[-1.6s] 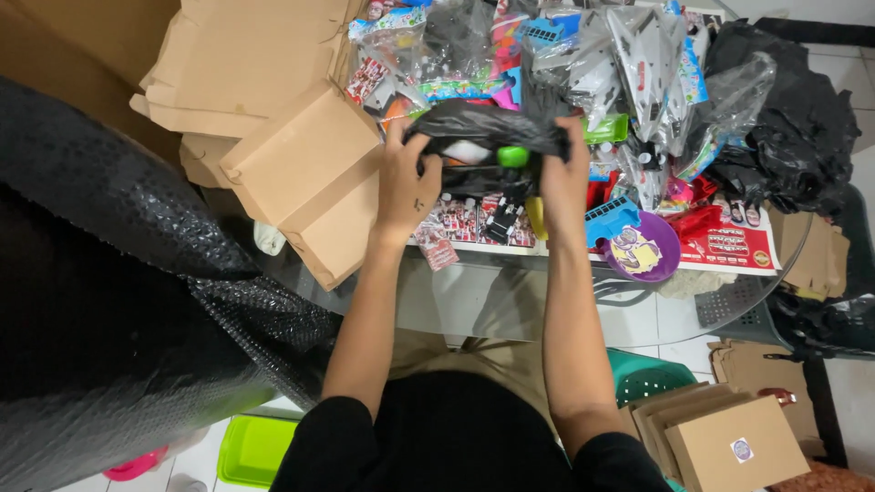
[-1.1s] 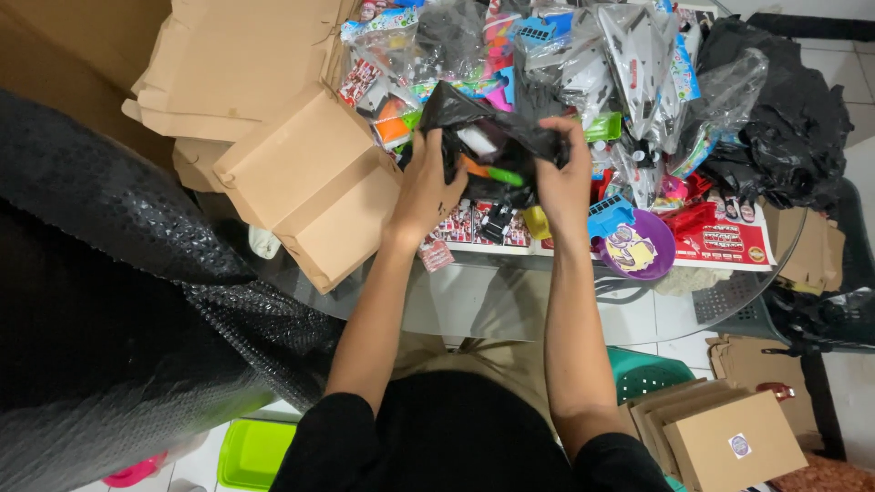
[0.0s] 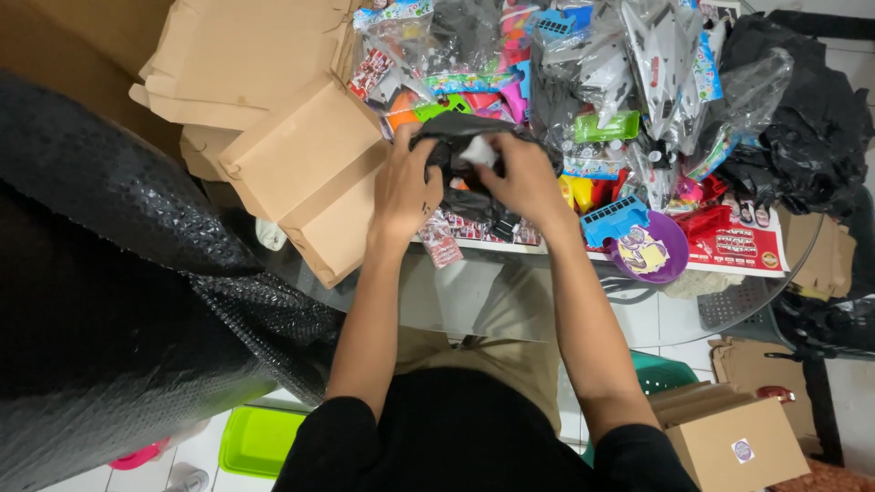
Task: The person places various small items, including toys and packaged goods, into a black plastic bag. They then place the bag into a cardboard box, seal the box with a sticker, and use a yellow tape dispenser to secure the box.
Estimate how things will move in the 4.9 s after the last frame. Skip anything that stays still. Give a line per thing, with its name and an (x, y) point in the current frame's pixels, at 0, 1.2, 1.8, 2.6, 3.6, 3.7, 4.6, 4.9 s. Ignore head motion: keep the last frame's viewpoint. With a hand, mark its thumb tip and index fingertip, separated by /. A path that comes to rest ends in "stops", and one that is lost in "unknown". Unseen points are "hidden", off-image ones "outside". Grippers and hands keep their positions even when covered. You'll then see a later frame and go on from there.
black plastic bag with toys: (479, 164) (480, 152) (481, 161) (477, 165) (491, 164) (486, 162) (493, 183) (503, 177)
small green plastic toy: hidden hidden hidden hidden (502, 168) (490, 164) (526, 158) (557, 136)
left hand: (428, 170)/(435, 149) (439, 180)/(451, 166) (444, 184)/(443, 161) (464, 184)/(454, 151) (461, 195)/(474, 145) (460, 196)/(469, 144) (508, 176)/(499, 161) (512, 201)/(503, 167)
right hand: (478, 171)/(486, 145) (456, 204)/(451, 185) (475, 196)/(459, 194) (493, 168)/(494, 167) (512, 172)/(506, 151) (494, 163)/(488, 144) (540, 157)/(544, 137) (573, 140)/(591, 109)

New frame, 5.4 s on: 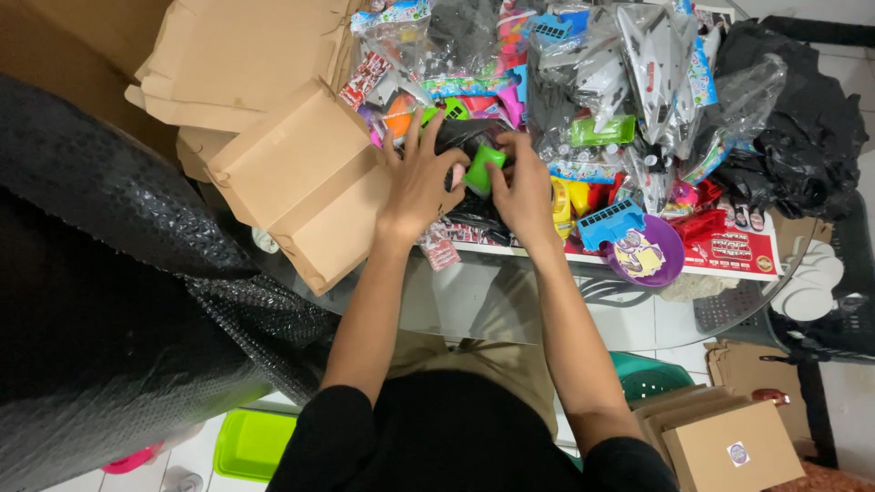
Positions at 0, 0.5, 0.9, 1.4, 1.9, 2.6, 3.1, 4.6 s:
black plastic bag with toys: (472, 171) (482, 163) (486, 163) (495, 169) (497, 159) (502, 142) (500, 137) (502, 123)
left hand: (461, 187)/(463, 166) (464, 201)/(467, 154) (484, 206)/(475, 159) (476, 196)/(470, 164) (482, 191)/(472, 152) (398, 122)/(410, 98) (456, 149)/(439, 122) (465, 125)/(351, 15)
right hand: (485, 167)/(495, 140) (473, 172)/(477, 155) (502, 179)/(501, 158) (544, 181)/(540, 137) (558, 142)/(596, 109) (600, 136)/(612, 105) (603, 136)/(594, 109) (543, 123)/(541, 110)

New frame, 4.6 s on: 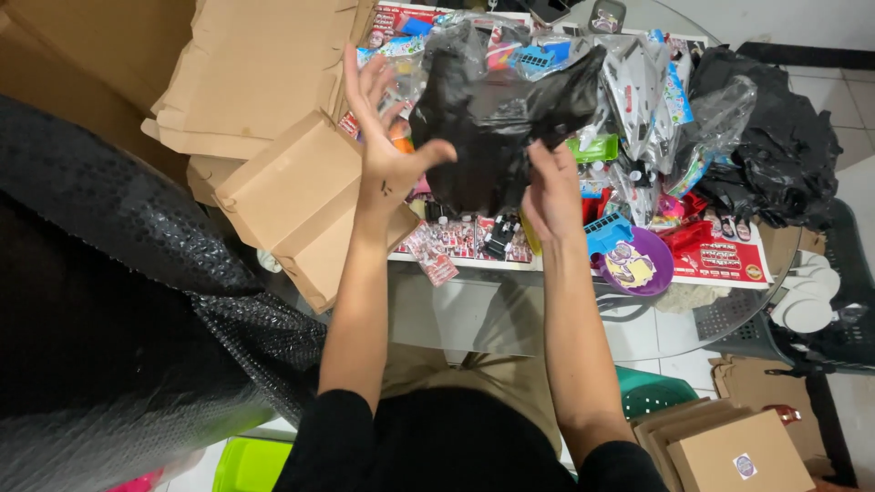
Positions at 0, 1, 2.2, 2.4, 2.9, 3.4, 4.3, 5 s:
black plastic bag with toys: (489, 144) (503, 116) (512, 139) (515, 143) (482, 108) (483, 135) (508, 107) (506, 110)
left hand: (455, 145)/(351, 52) (506, 141)/(494, 134) (515, 165)/(499, 146) (520, 182)/(507, 153) (504, 152)/(485, 146) (446, 132)/(463, 126) (412, 112)/(419, 98) (498, 146)/(476, 125)
right hand: (528, 144)/(526, 131) (506, 150)/(518, 138) (544, 144)/(531, 147) (547, 147)/(537, 147) (510, 161)/(519, 136) (509, 165)/(498, 145) (507, 161)/(532, 138) (507, 170)/(515, 155)

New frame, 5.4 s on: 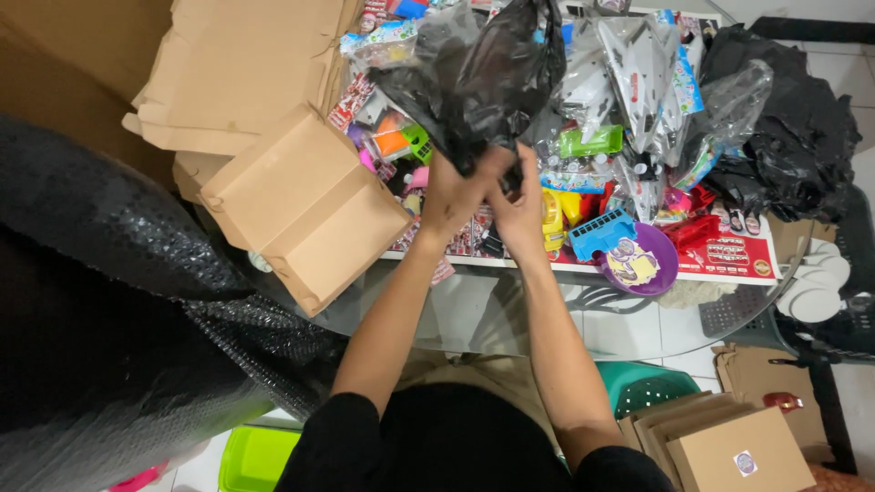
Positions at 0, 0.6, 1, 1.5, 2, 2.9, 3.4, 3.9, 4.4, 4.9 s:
black plastic bag with toys: (485, 96) (471, 117) (504, 158) (504, 156) (496, 157) (505, 159) (500, 156) (502, 148) stops
left hand: (515, 151)/(488, 116) (412, 110)/(405, 73) (532, 193)/(520, 120) (498, 158)/(486, 125) (493, 159)/(483, 122) (490, 150)/(483, 111) (482, 143)/(481, 126) (487, 157)/(472, 113) (486, 159)/(479, 136) (496, 156)/(474, 122)
right hand: (486, 173)/(507, 140) (504, 170)/(504, 143) (538, 154)/(530, 126) (524, 167)/(544, 129) (519, 166)/(534, 132) (490, 172)/(553, 130) (527, 159)/(542, 135) (531, 160)/(534, 150) (509, 165)/(531, 146) (513, 158)/(529, 137)

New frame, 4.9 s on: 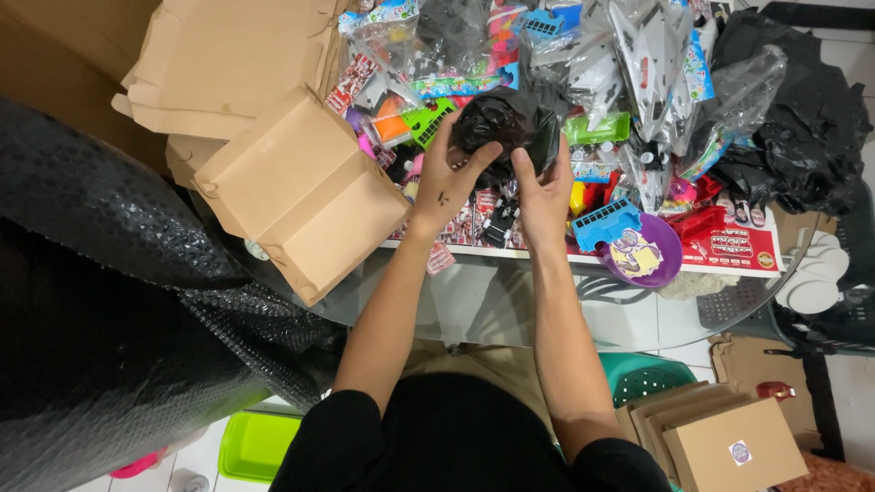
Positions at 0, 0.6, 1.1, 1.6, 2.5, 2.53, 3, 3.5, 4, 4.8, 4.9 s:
black plastic bag with toys: (506, 131) (526, 120) (513, 126) (488, 133) (514, 136) (514, 136) (500, 155) (516, 149) (512, 148) (521, 143) (522, 143)
left hand: (499, 142)/(476, 106) (502, 155)/(506, 149) (480, 129)/(481, 133) (486, 126)/(459, 92) (495, 148)/(480, 104) (488, 143)/(481, 104) (465, 132)/(459, 135) (468, 123)/(484, 114) (511, 159)/(496, 116) (489, 135)/(489, 120) (490, 138)/(492, 124)
right hand: (517, 144)/(534, 121) (535, 145)/(571, 127) (516, 152)/(540, 127) (517, 162)/(509, 139) (532, 143)/(552, 121) (532, 143)/(552, 121) (505, 153)/(516, 131) (525, 146)/(538, 128) (527, 147)/(528, 136) (536, 139)/(516, 129) (538, 136)/(514, 123)

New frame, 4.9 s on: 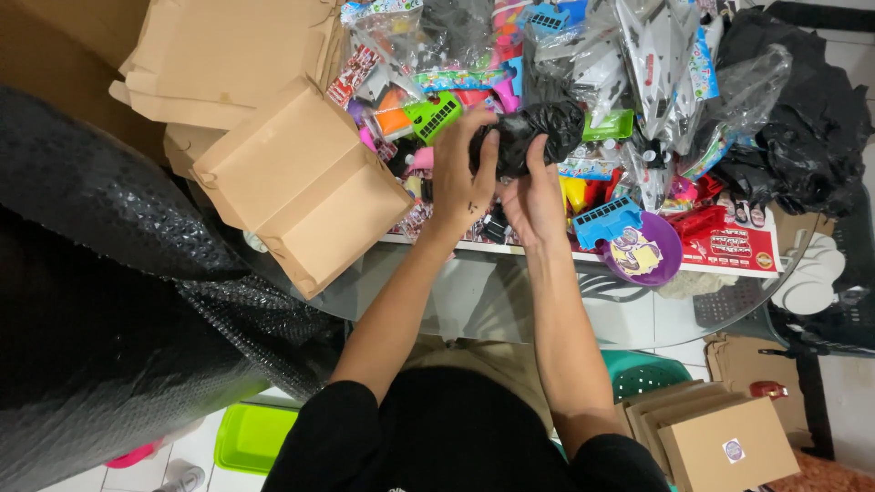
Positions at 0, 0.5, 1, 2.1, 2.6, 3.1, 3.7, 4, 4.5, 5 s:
black plastic bag with toys: (526, 138) (510, 143) (497, 146) (493, 148) (522, 140) (512, 118) (501, 119) (493, 123) (472, 140) (468, 141)
open cardboard box: (301, 186) (301, 186) (293, 171) (365, 140) (386, 142) (504, 81) (510, 87) (525, 85) (532, 87) (531, 81)
left hand: (495, 132)/(497, 118) (427, 142)/(421, 128) (409, 137)/(401, 159) (350, 136)/(293, 113) (307, 132)/(258, 102) (404, 41)/(384, 31) (456, 99)/(445, 85) (459, 89)/(451, 92) (454, 85)/(444, 91) (459, 86)/(460, 97)
right hand: (543, 131)/(519, 118) (520, 132)/(511, 131) (503, 139)/(495, 127) (487, 149)/(491, 133) (523, 141)/(528, 129) (510, 126)/(506, 114) (499, 118)/(503, 116) (489, 120)/(493, 118) (461, 139)/(480, 114) (470, 119)/(472, 123)

